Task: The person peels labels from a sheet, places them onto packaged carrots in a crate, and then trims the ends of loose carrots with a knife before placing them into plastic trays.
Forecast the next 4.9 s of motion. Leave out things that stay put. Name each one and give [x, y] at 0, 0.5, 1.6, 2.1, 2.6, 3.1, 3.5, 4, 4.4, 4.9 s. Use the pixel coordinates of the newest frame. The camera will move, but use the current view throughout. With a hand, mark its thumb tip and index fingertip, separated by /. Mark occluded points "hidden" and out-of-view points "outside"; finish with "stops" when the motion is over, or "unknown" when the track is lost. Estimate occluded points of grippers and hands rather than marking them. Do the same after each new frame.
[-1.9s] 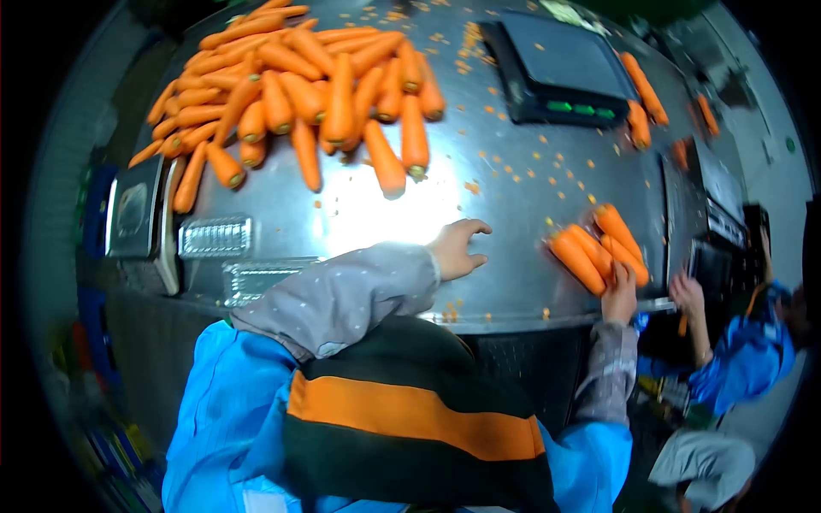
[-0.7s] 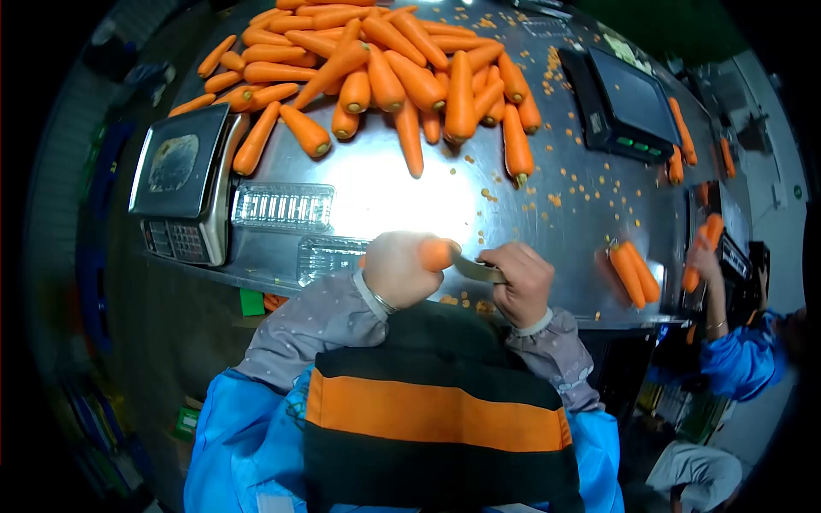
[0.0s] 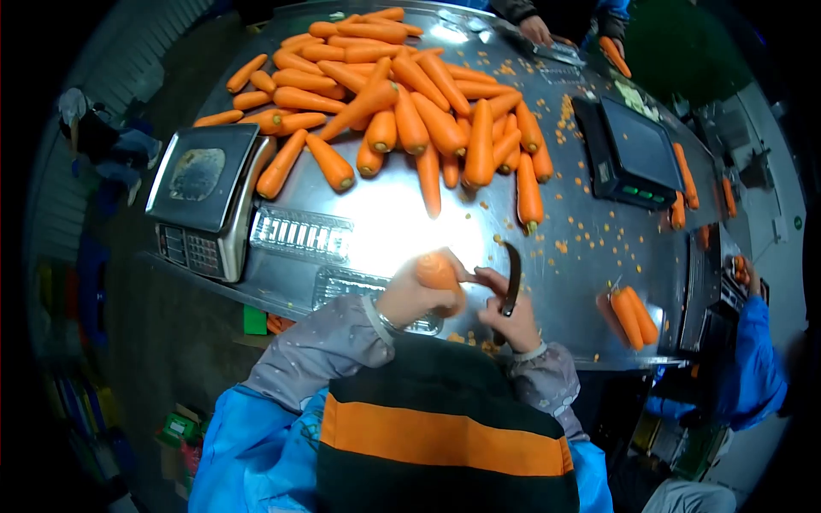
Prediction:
curved knife: [511, 289] [530, 282] hidden [617, 315] [520, 301] [543, 282] [602, 315] [600, 299] [589, 277] [574, 248]
carrot: [439, 281] [481, 271] [561, 303] [568, 311] [568, 311] [568, 311] [568, 311] [568, 311] [623, 324] [671, 315]
carrot: [428, 178] [428, 178] [435, 173] [440, 172] [465, 287] [465, 294] [557, 299] [559, 318] [606, 327] [655, 304]
stack of clear plastic trays: [372, 299] [383, 300] [343, 284] stops
clear plastic tray: hidden hidden hidden hidden hidden hidden hidden [586, 316] [623, 330] [662, 311]
left hand: [458, 304]/[458, 281] [344, 325]/[352, 303] [449, 229]/[459, 217] [439, 176]/[444, 158] [478, 295]/[481, 285] [473, 297]/[475, 284] [563, 324]/[570, 294] [514, 326]/[516, 271] [558, 333]/[557, 299] [491, 310]/[494, 290]
right hand: [478, 314]/[479, 277] [484, 300]/[506, 269] [565, 325]/[578, 301] [588, 321]/[598, 310] [538, 300]/[530, 293] [532, 291]/[524, 278] [582, 326]/[590, 310] [583, 321]/[597, 303] [579, 338]/[600, 311] [636, 299]/[651, 288]

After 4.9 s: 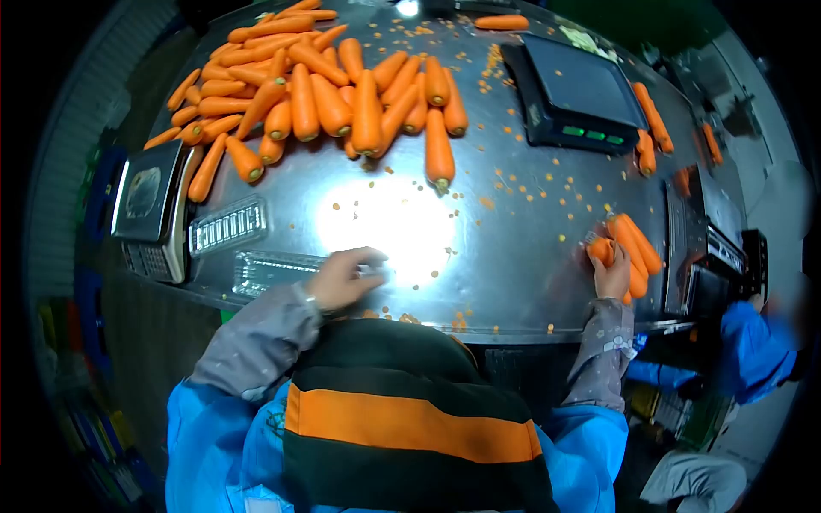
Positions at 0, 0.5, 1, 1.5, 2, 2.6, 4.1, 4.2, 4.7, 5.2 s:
curved knife: [494, 202] [468, 171] [375, 271] [391, 239] [391, 221] [372, 236] [438, 252] [449, 255] [497, 274] [552, 282]
carrot: [631, 273] [585, 267] [585, 267] [585, 267] hidden hidden hidden hidden hidden hidden
carrot: [608, 260] [591, 267] [591, 267] [591, 267] hidden hidden hidden hidden hidden hidden
carrot: [439, 150] [433, 163] [327, 259] [296, 267] [337, 260] [324, 246] [404, 252] [418, 255] [471, 270] [526, 281]
stack of clear plastic trays: [282, 274] [287, 279] [201, 272] [201, 272] [201, 272] [201, 272] [261, 282] [264, 282] [332, 283] [332, 283]
clear plastic tray: [616, 269] [589, 271] [589, 271] [589, 271] hidden hidden hidden hidden hidden hidden
left hand: [380, 281]/[385, 259] [320, 290]/[322, 270] [336, 271]/[332, 259] [323, 273]/[317, 267] [341, 295]/[344, 256] [294, 214]/[327, 192] [252, 306]/[253, 286] [245, 299]/[250, 289] [239, 300]/[236, 299] [316, 281]/[313, 279]
right hand: [593, 256]/[612, 243] [435, 175]/[446, 173] [396, 278]/[373, 264] [408, 264]/[395, 258] [365, 239]/[358, 227] [334, 273]/[342, 218] [407, 259]/[402, 247] [421, 259]/[413, 246] [478, 267]/[458, 269] [530, 279]/[518, 274]

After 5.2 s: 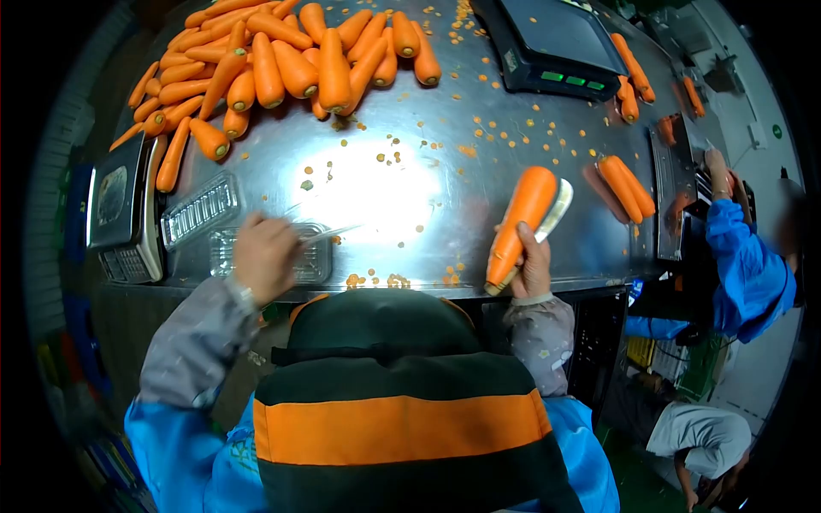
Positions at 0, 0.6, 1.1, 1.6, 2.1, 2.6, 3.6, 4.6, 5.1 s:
curved knife: [546, 226] [593, 255] [586, 257] [610, 272] [599, 259] [551, 238] [555, 254] [508, 237] [478, 226]
carrot: [520, 226] [568, 251] [566, 235] [539, 265] [545, 243] [518, 243] [541, 234] stops
carrot: [333, 72] [333, 72] [333, 72] [333, 72] [333, 72] [333, 72] [332, 66] [407, 219] [424, 227]
clear plastic tray: [314, 235] [366, 196] [504, 233] [533, 243] stops
clear plastic tray: [314, 231] [409, 140] [380, 149] stops
left hand: [294, 248]/[291, 246] [375, 174]/[370, 159] [538, 266]/[534, 239] [511, 241]/[513, 251] [453, 235]/[454, 225] [455, 237]/[469, 196] [337, 104]/[342, 67] [413, 262]/[418, 227] [404, 255]/[414, 225]
right hand: [524, 224]/[509, 220] [571, 254]/[569, 242] [565, 242]/[574, 233] [599, 273]/[596, 243] [593, 244]/[586, 238] [539, 261]/[555, 236] [529, 250]/[519, 243] [636, 167]/[629, 174] [497, 224]/[485, 201]

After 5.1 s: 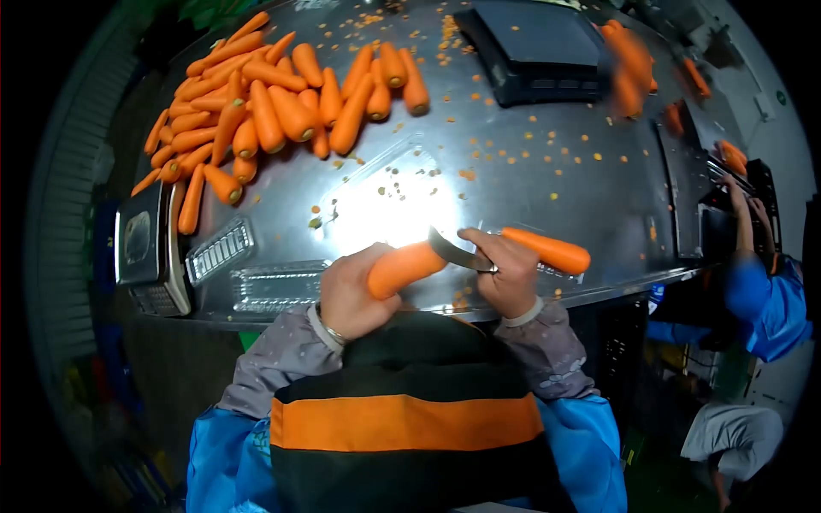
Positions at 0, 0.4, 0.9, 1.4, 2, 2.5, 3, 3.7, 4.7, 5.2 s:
curved knife: [464, 256] [434, 264] [596, 263] [595, 260] [652, 227] [608, 231] [556, 278] [475, 259] [564, 251] [559, 254]
carrot: [549, 250] [549, 250] [548, 249] [549, 246] [616, 219] [641, 206] stops
carrot: [408, 264] [407, 272] [473, 262] [535, 261] [601, 232] [632, 216] stops
carrot: [351, 114] [351, 114] [351, 114] [351, 114] [351, 114] [351, 114] [323, 103] [396, 235] [515, 259] [503, 256]
clear plastic tray: [544, 262] [544, 262] [544, 262] [540, 257] [602, 227] [636, 212] stops
clear plastic tray: [381, 176] [381, 176] [381, 176] [381, 176] [377, 183] [490, 227] [513, 259] stops
left hand: [394, 290]/[399, 262] [391, 292]/[391, 263] [448, 280]/[459, 243] [514, 271]/[513, 215] [356, 223]/[355, 217] [441, 263]/[438, 262] [362, 130]/[343, 107] [396, 254]/[396, 234] [497, 281]/[504, 246] [477, 273]/[488, 238]
right hand: [485, 251]/[467, 231] [472, 260]/[453, 249] [574, 268]/[584, 239] [575, 268]/[583, 245] [643, 230]/[655, 225] [580, 232]/[580, 229] [524, 284]/[524, 281] [490, 261]/[474, 249] [520, 266]/[530, 235] [533, 265]/[536, 257]

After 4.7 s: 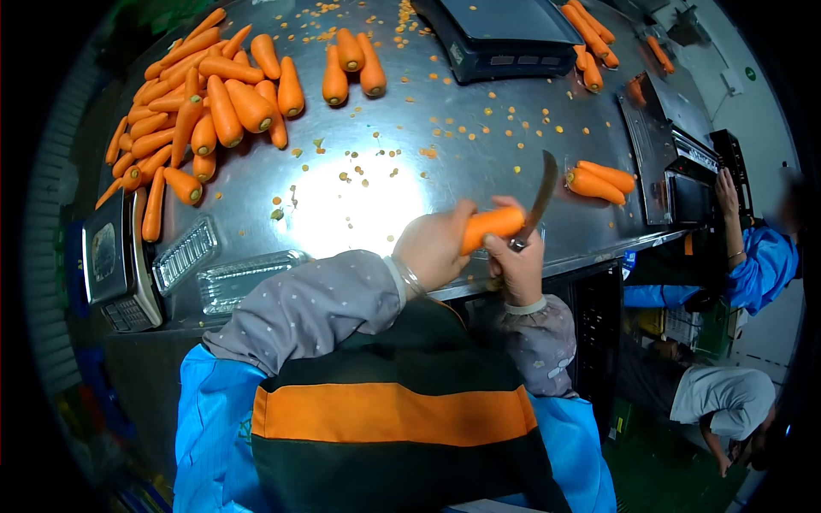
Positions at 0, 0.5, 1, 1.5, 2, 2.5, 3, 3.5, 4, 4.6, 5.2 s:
curved knife: [534, 215] [527, 225] [538, 242] [513, 221] [511, 227] [568, 214] [605, 205] [630, 199] [366, 194] [307, 195] [513, 192]
carrot: [485, 227] [471, 230] [463, 233] [463, 233] [463, 233] [493, 208] [485, 231] [624, 194] stops
carrot: [349, 49] [349, 49] [349, 49] [394, 139] [417, 224] [471, 241] [462, 248] [612, 197] [607, 202] stops
clear plastic tray: [481, 230] [481, 230] [481, 230] [481, 230] [481, 230] [481, 230] [477, 244] [617, 198] [610, 201] stops
clear plastic tray: hidden hidden hidden hidden hidden hidden hidden hidden [253, 284] [298, 259] [453, 227]
left hand: [468, 253]/[471, 217] [445, 250]/[453, 214] [392, 82]/[353, 77] [394, 173]/[407, 147] [404, 252]/[404, 232] [445, 253]/[453, 213] [424, 249]/[404, 238] [354, 250]/[354, 223] [220, 320]/[221, 316] [218, 298]/[209, 291] [184, 139]/[175, 131]
right hand: [490, 234]/[498, 204] [501, 238]/[504, 230] [505, 250]/[509, 247] [484, 233]/[484, 230] [476, 232]/[477, 198] [496, 226]/[495, 194] [524, 255]/[532, 224] [604, 197]/[608, 189] [356, 226]/[353, 216] [293, 224]/[301, 216] [483, 208]/[484, 196]

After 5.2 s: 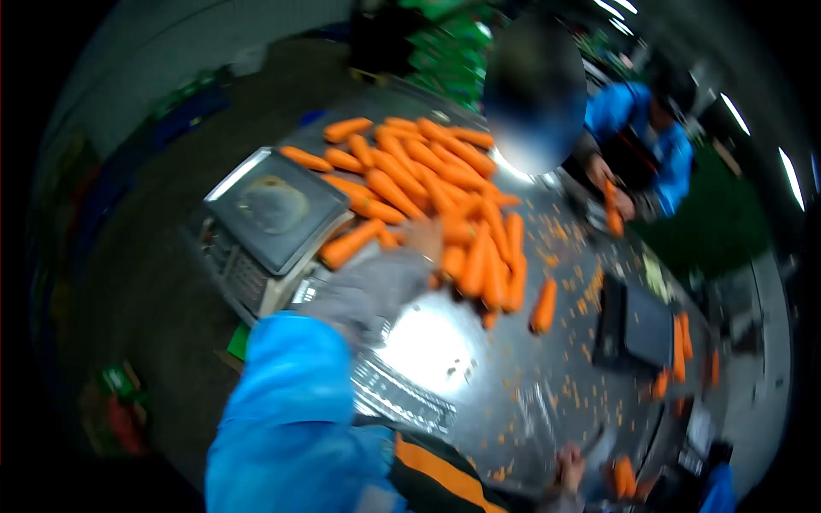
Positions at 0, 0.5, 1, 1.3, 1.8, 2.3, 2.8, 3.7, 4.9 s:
curved knife: [584, 451] [550, 431] [530, 419] [526, 434] [507, 413] [513, 422] [480, 397] [500, 441] [495, 395]
carrot: [445, 232] [468, 275] [504, 381] [469, 387] [464, 391] [329, 366] hidden hidden hidden
carrot: [350, 244] [350, 244] [350, 244] [350, 244] [350, 244] [350, 244] [350, 244] [365, 236] [429, 365]
left hand: [439, 246]/[437, 229] [454, 278]/[471, 261] [503, 362]/[513, 308] [486, 399]/[485, 395] [479, 403]/[478, 397] [332, 381]/[328, 372] [227, 349]/[206, 339] [362, 254]/[361, 236] [423, 379]/[439, 353]
right hand: [562, 451]/[566, 444] [540, 425]/[535, 417] [521, 430]/[511, 402] [528, 430]/[526, 422] [510, 420]/[508, 409] [490, 422]/[485, 421] [456, 401]/[455, 397] [473, 446]/[473, 444] [467, 399]/[471, 378]

